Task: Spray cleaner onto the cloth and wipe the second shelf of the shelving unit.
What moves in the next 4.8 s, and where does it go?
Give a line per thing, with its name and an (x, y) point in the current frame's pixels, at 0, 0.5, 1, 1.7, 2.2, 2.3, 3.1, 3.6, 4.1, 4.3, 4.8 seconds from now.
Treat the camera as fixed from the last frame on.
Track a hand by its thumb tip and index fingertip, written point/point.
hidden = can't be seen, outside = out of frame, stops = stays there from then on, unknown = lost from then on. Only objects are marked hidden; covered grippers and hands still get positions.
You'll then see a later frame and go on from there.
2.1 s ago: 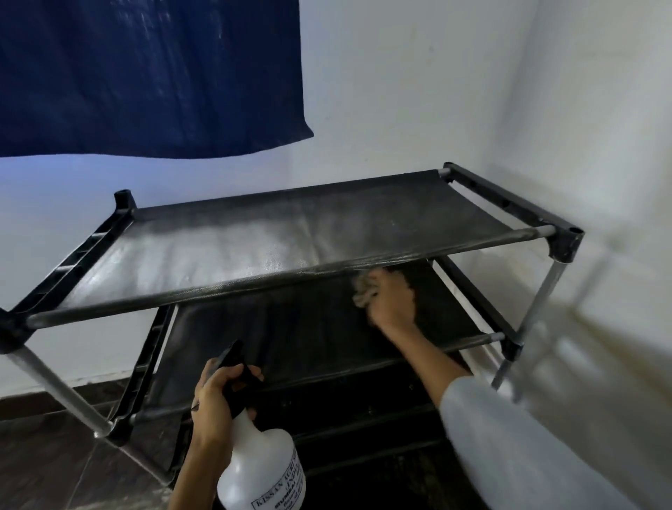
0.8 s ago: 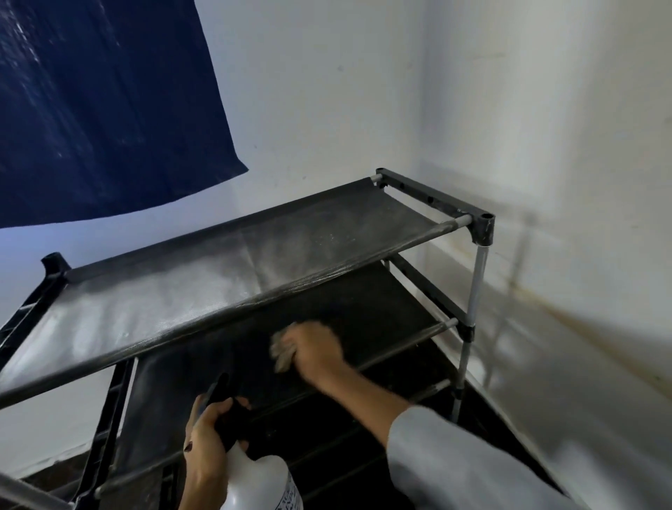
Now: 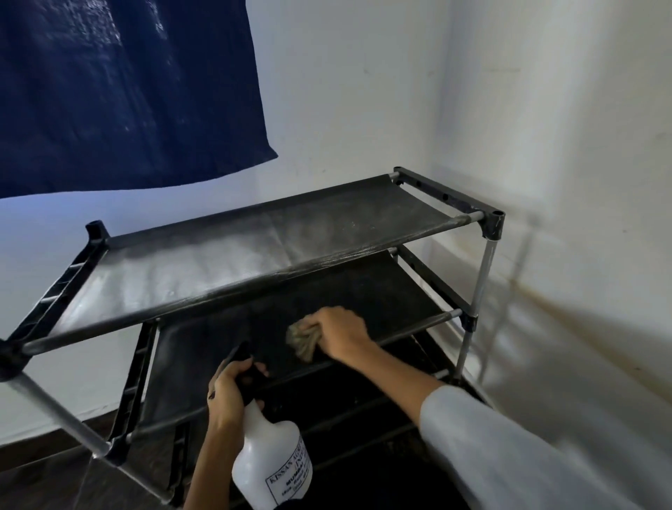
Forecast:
white spray bottle with black trigger: (267, 444) (285, 442) (285, 434) (287, 431) (287, 436) (286, 435) (320, 388) (331, 392) stops
checked beige cloth: (302, 340) (307, 338) (355, 309) (282, 334) (290, 336) (295, 333) (391, 286) (363, 308) (351, 328) (354, 290) (368, 308)
left hand: (249, 364)/(259, 361) (272, 345)/(290, 346) (271, 347)/(286, 346) (269, 347)/(287, 343) (278, 346)/(297, 349) (277, 344)/(296, 348) (309, 305)/(326, 312) (311, 310)/(329, 314) stops
right hand: (314, 330)/(301, 323) (319, 331)/(307, 325) (360, 307)/(354, 302) (280, 336)/(271, 332) (292, 328)/(285, 332) (299, 328)/(289, 327) (400, 280)/(399, 279) (365, 306)/(359, 302) (353, 330)/(342, 324) (357, 283)/(354, 282) (369, 303)/(360, 297)

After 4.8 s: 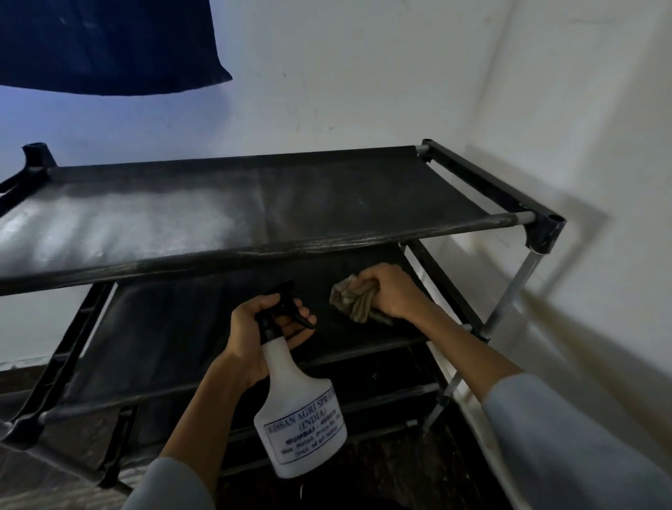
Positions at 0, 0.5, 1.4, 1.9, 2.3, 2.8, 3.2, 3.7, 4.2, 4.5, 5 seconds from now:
white spray bottle with black trigger: (294, 400) (296, 393) outside outside outside (101, 465) (107, 462) (111, 463) (103, 464) stops
checked beige cloth: (356, 300) (371, 305) (266, 363) (251, 341) (235, 303) (170, 282) (203, 280) (169, 283) (129, 294) stops
left hand: (283, 297)/(304, 304) (287, 293)/(306, 299) (176, 412)/(187, 440) (200, 419)/(199, 446) (110, 415)/(135, 401) (98, 373)/(115, 364) (98, 365)/(113, 359) (91, 370)/(107, 361) (89, 374)/(100, 366) stops
right hand: (358, 294)/(350, 285) (386, 295)/(365, 292) (279, 311)/(230, 376) (265, 298)/(223, 345) (221, 298)/(221, 292) (185, 280)/(184, 291) (221, 275)/(220, 285) (182, 278)/(186, 268) (136, 287)/(137, 280) (137, 287)/(148, 299) (129, 287)/(137, 293)

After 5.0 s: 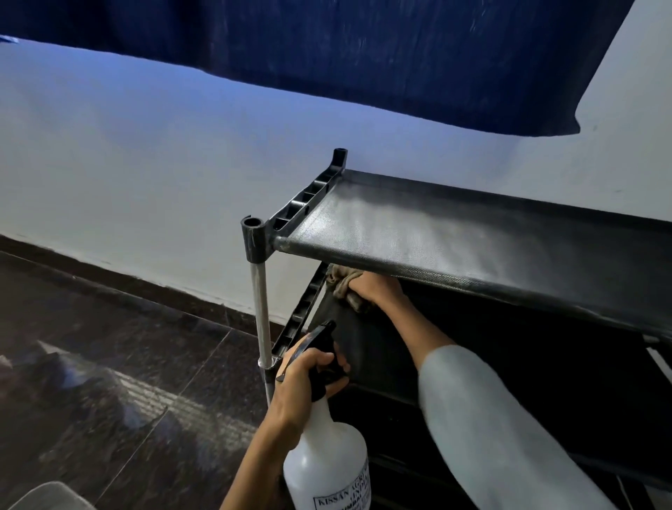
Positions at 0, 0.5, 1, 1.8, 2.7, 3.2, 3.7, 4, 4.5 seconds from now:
white spray bottle with black trigger: (324, 444) (327, 444) (322, 438) (315, 460) (310, 475) (343, 489) outside outside outside
checked beige cloth: (344, 285) (350, 288) (459, 322) (338, 311) (381, 360) (622, 398) (536, 397) (602, 421) (592, 424)
left hand: (328, 354)/(346, 356) (329, 354)/(345, 354) (321, 315)/(327, 333) (314, 357)/(326, 372) (306, 376)/(319, 388) (355, 381)/(361, 393) (431, 394)/(440, 406) (430, 395)/(440, 409) (434, 402)/(442, 411)
right hand: (347, 284)/(348, 291) (347, 276)/(356, 277) (458, 315)/(461, 313) (342, 304)/(338, 302) (387, 359)/(370, 354) (640, 405)/(630, 380) (561, 390)/(538, 375) (629, 419)/(588, 402) (619, 436)/(605, 437)

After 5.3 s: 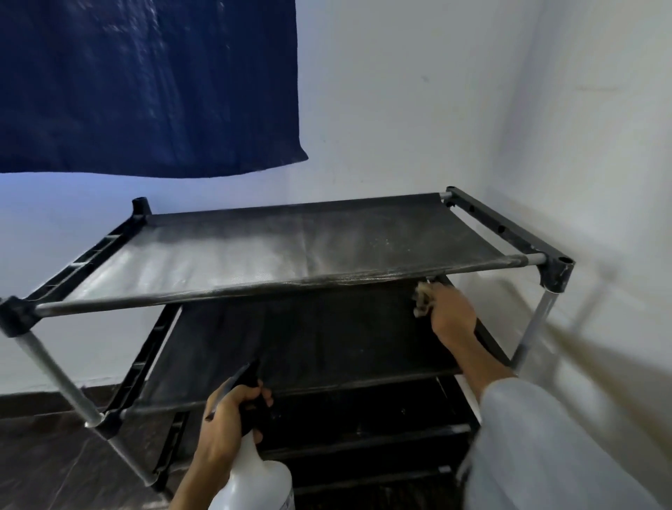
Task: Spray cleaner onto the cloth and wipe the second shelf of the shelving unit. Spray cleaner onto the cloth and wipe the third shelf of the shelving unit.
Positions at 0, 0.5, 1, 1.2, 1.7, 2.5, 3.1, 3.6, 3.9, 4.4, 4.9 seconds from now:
white spray bottle with black trigger: (251, 475) outside outside outside outside outside outside outside outside outside outside
checked beige cloth: (423, 299) (320, 350) (282, 460) outside outside outside outside (237, 426) (204, 437) (206, 410) (206, 427)
left hand: (254, 390)/(266, 393) (186, 432)/(203, 443) outside outside outside outside outside outside/(184, 496) (193, 498)/(194, 468) (193, 500)/(192, 465) (186, 505)/(192, 462)
right hand: (431, 297)/(426, 295) (344, 350)/(317, 326) (277, 442)/(244, 427) (253, 483)/outside (252, 431)/outside (263, 482)/outside (266, 480)/outside (222, 428)/(224, 423) (218, 431)/(199, 440) (215, 410)/(206, 405) (203, 425)/(206, 425)

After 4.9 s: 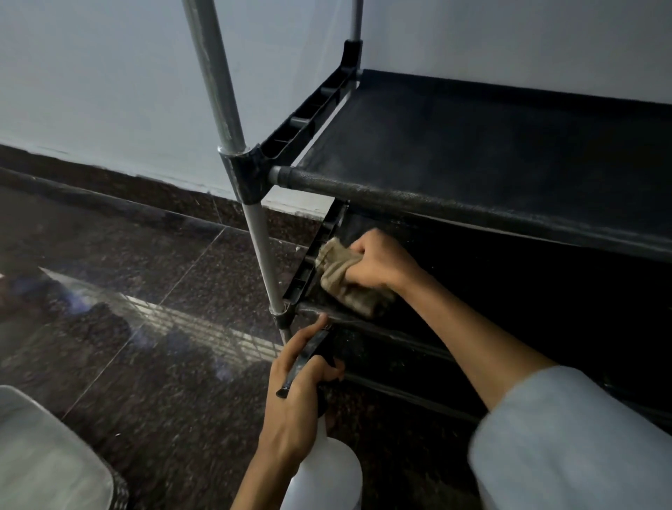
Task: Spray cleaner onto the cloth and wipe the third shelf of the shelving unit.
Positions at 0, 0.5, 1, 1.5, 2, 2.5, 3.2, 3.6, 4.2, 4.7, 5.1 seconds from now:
white spray bottle with black trigger: (322, 458) (331, 465) (337, 415) (336, 412) (336, 410) (340, 422) (341, 419) (337, 426) (337, 428) (340, 425) (341, 420)
checked beige cloth: (346, 277) (340, 288) (360, 264) (352, 232) (355, 216) (524, 280) (471, 248) (384, 256) (434, 287) (351, 284) (648, 349)
left hand: (325, 362)/(336, 310) (341, 358)/(337, 309) (337, 319)/(349, 288) (334, 300)/(350, 314) (335, 302)/(352, 310) (336, 304)/(355, 318) (333, 305)/(355, 319) (334, 306)/(352, 315) (336, 309)/(354, 317) (335, 310)/(354, 318) (343, 308)/(361, 313)
right hand: (344, 273)/(346, 275) (335, 281)/(339, 284) (363, 261)/(360, 263) (364, 224)/(357, 209) (372, 204)/(370, 194) (532, 292)/(539, 294) (490, 245)/(487, 245) (409, 245)/(404, 245) (451, 278)/(442, 280) (363, 281)/(350, 269) (657, 348)/(650, 335)

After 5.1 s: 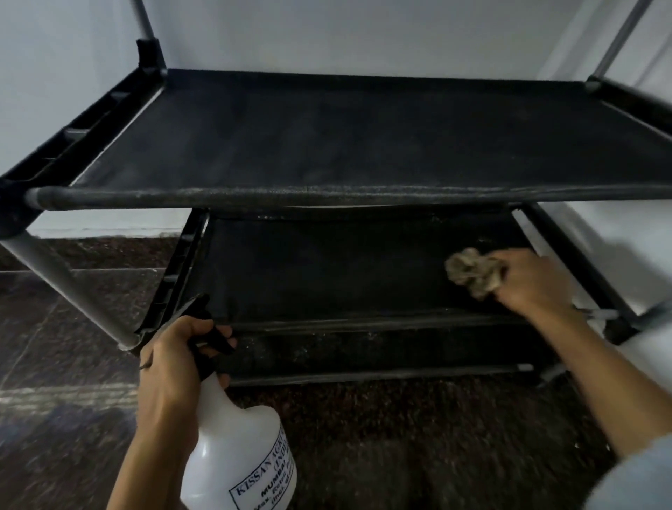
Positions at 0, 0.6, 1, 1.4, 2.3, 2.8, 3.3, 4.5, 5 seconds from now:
white spray bottle with black trigger: (231, 433) (332, 422) (330, 418) (330, 419) (331, 417) (337, 420) (337, 420) (450, 399) (448, 395)
checked beige cloth: (475, 272) (481, 291) (355, 300) (513, 297) (408, 305) (503, 302) (415, 308) (484, 224) (505, 225)
left hand: (209, 322)/(231, 321) (315, 301)/(310, 281) (309, 303)/(309, 283) (308, 303)/(305, 283) (309, 306)/(305, 287) (318, 307)/(311, 290) (315, 308)/(313, 290) (434, 305)/(441, 287) (435, 307)/(439, 286)
right hand: (479, 270)/(475, 261) (481, 286)/(471, 285) (367, 291)/(351, 281) (515, 295)/(496, 287) (414, 296)/(409, 297) (531, 284)/(491, 285) (424, 296)/(409, 290) (507, 223)/(500, 222) (516, 229)/(524, 226)

